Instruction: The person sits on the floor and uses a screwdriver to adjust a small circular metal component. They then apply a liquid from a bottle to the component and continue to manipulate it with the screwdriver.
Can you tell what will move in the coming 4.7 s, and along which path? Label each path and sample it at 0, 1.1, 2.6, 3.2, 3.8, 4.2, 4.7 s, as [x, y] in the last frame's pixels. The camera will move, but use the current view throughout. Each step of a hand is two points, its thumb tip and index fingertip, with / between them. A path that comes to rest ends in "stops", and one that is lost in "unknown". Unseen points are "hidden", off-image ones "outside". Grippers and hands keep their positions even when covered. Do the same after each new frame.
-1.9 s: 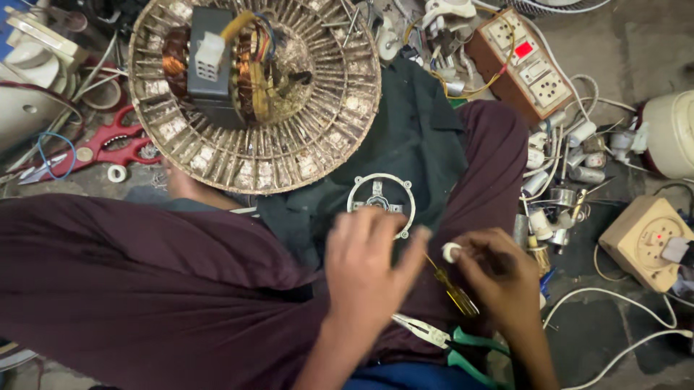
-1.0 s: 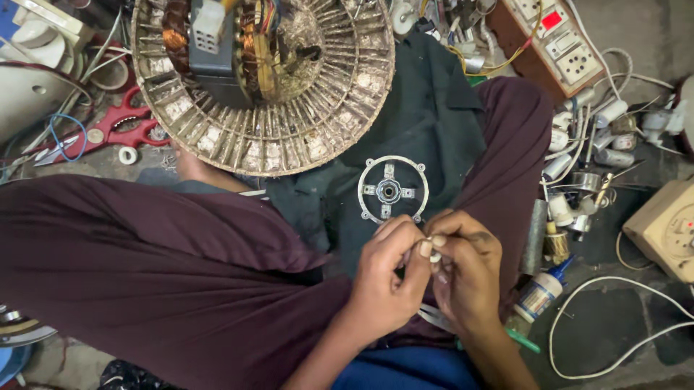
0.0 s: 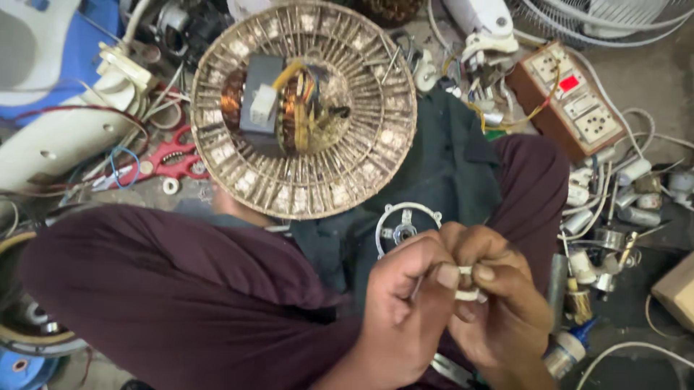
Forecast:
round metal motor end bracket: [408, 233] [408, 233] [408, 233] [410, 210] [415, 222] [405, 220] [405, 220]
curved white felt strip: [466, 285] hidden [465, 238] [457, 252] [504, 253] [522, 256] [514, 254]
left hand: [463, 269]/[457, 292] [246, 211]/[274, 216] [475, 245]/[465, 237] [408, 173]/[417, 164] [401, 226]/[408, 203] [364, 261]/[361, 240] [377, 256]/[367, 236]
right hand: [488, 272]/[469, 285] [483, 254]/[479, 252] [482, 242]/[476, 236] [459, 258]/[458, 265] [513, 258]/[495, 256] [514, 261]/[510, 252] [527, 255]/[530, 245]

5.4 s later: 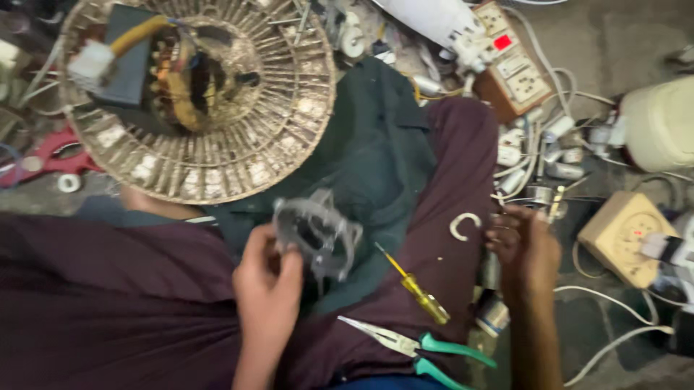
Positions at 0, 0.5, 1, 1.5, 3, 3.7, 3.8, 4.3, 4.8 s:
round metal motor end bracket: [316, 235] [320, 330] [341, 326] [341, 326] [349, 295] [344, 219] [344, 219] [350, 216] [354, 219]
curved white felt strip: [463, 223] [456, 224] [361, 273] [355, 299] [415, 222] stops
small white felt piece: hidden hidden hidden hidden [412, 264] [349, 223] [344, 221] [339, 213] [344, 213]
left hand: [291, 248]/[287, 237] [285, 322]/[280, 309] [356, 287]/[353, 268] [324, 312]/[334, 306] [322, 273]/[319, 266] [323, 225]/[315, 195] [325, 226]/[317, 194] [336, 217]/[330, 195] [337, 221]/[336, 204]
right hand: [544, 212]/[511, 209] [468, 223]/[474, 217] [378, 273]/[371, 253] [366, 305]/[378, 314] [428, 270]/[430, 258] [362, 225]/[362, 214] [359, 225]/[356, 212] [355, 218]/[349, 207] [422, 313]/[430, 288]

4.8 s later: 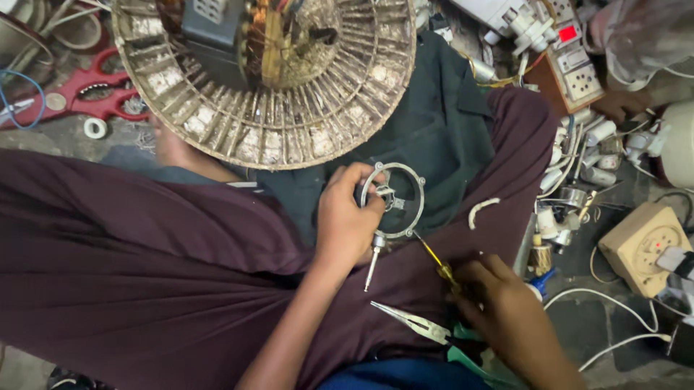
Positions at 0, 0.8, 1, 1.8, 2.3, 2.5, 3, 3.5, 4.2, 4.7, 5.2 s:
yellow screwdriver: [445, 271] [418, 229] [416, 231] [416, 239] [416, 240] [417, 239] [417, 240] [430, 240] [417, 236] [411, 236] [434, 246]
left hand: [375, 200]/[377, 182] [376, 204]/[377, 187] [377, 203]/[378, 186] [370, 205]/[373, 187] [371, 208]/[372, 190] [372, 208]/[371, 189] [372, 209]/[371, 190] [372, 208]/[373, 188] [379, 214]/[379, 186] [389, 211]/[382, 183] [376, 205]/[373, 189]
right hand: [449, 302]/[459, 278] [433, 252]/[425, 216] [433, 256]/[424, 220] [436, 263]/[424, 228] [434, 262]/[424, 226] [434, 261]/[422, 224] [433, 263]/[420, 226] [443, 261]/[430, 224] [433, 262]/[421, 225] [425, 264]/[417, 226] [446, 269]/[436, 229]

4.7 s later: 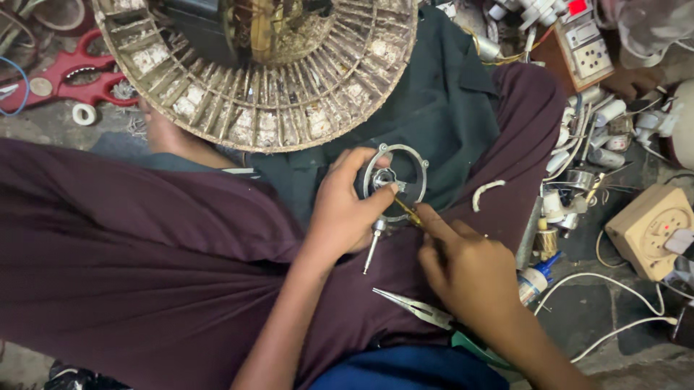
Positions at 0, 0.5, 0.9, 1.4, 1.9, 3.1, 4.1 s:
round metal motor end bracket: [394, 183] [395, 183] [398, 179] [407, 176] [407, 179] [414, 165] [403, 161]
yellow screwdriver: [414, 217] [439, 226] [425, 207] [442, 187] [464, 204] hidden [437, 185]
left hand: [392, 190]/[384, 160] [378, 183]/[375, 166] [382, 183]/[378, 166] [393, 179]/[393, 159] [397, 183]/[398, 163] [397, 153]/[406, 150] [378, 132]/[387, 147]
right hand: [428, 246]/[421, 205] [451, 250]/[442, 209] [445, 240]/[436, 201] [457, 242]/[451, 196] [480, 251]/[464, 209] [453, 211]/[429, 178] [424, 195]/[412, 173]

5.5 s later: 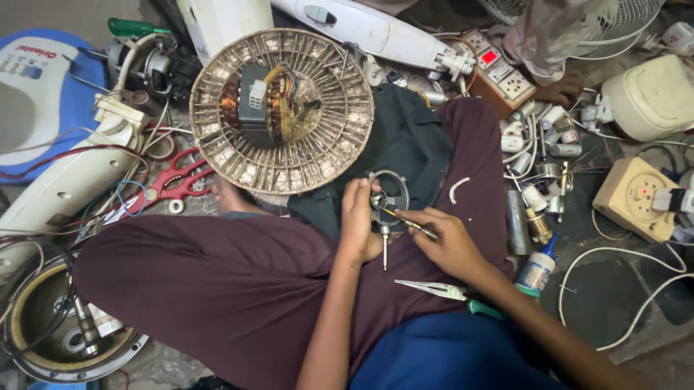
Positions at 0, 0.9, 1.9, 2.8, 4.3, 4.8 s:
yellow screwdriver: [413, 224] [415, 222] hidden [460, 179] [396, 184] [402, 185]
curved white felt strip: [457, 186] [457, 186] [457, 186] [442, 189] [381, 191] [382, 190]
right hand: [413, 231]/[400, 212] [415, 228]/[402, 206] [410, 221]/[399, 208] [451, 189]/[456, 184] [387, 194]/[391, 186] [400, 193]/[397, 180]

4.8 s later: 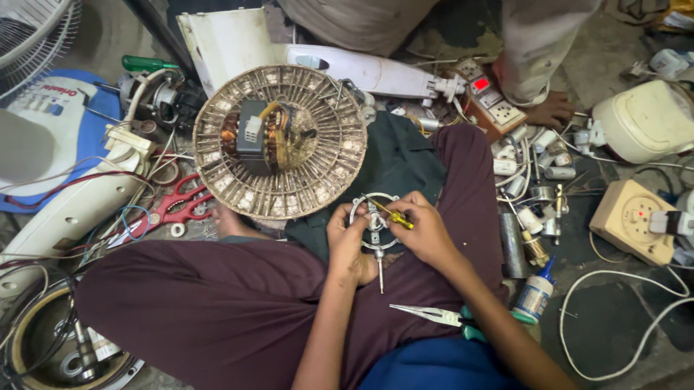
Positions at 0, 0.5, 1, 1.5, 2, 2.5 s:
round metal motor end bracket: [376, 221] [382, 223] [382, 224] [403, 223] [597, 274] hidden
yellow screwdriver: [394, 216] [395, 216] [390, 215] [432, 198] [623, 249] hidden
curved white felt strip: [374, 221] [376, 220] [376, 221] [403, 220] hidden hidden
dark green cloth: [393, 171] [393, 171] [393, 171] [393, 171] [399, 189] [437, 202]
left hand: [368, 215]/[363, 211] [377, 223]/[368, 214] [376, 220]/[368, 213] [388, 211]/[383, 199] [402, 246]/[386, 201] [452, 224]/[450, 202]
right hand: [392, 224]/[389, 210] [389, 225]/[387, 213] [386, 228]/[388, 214] [418, 212]/[418, 207] [607, 260]/[609, 261] [550, 234]/[559, 191]

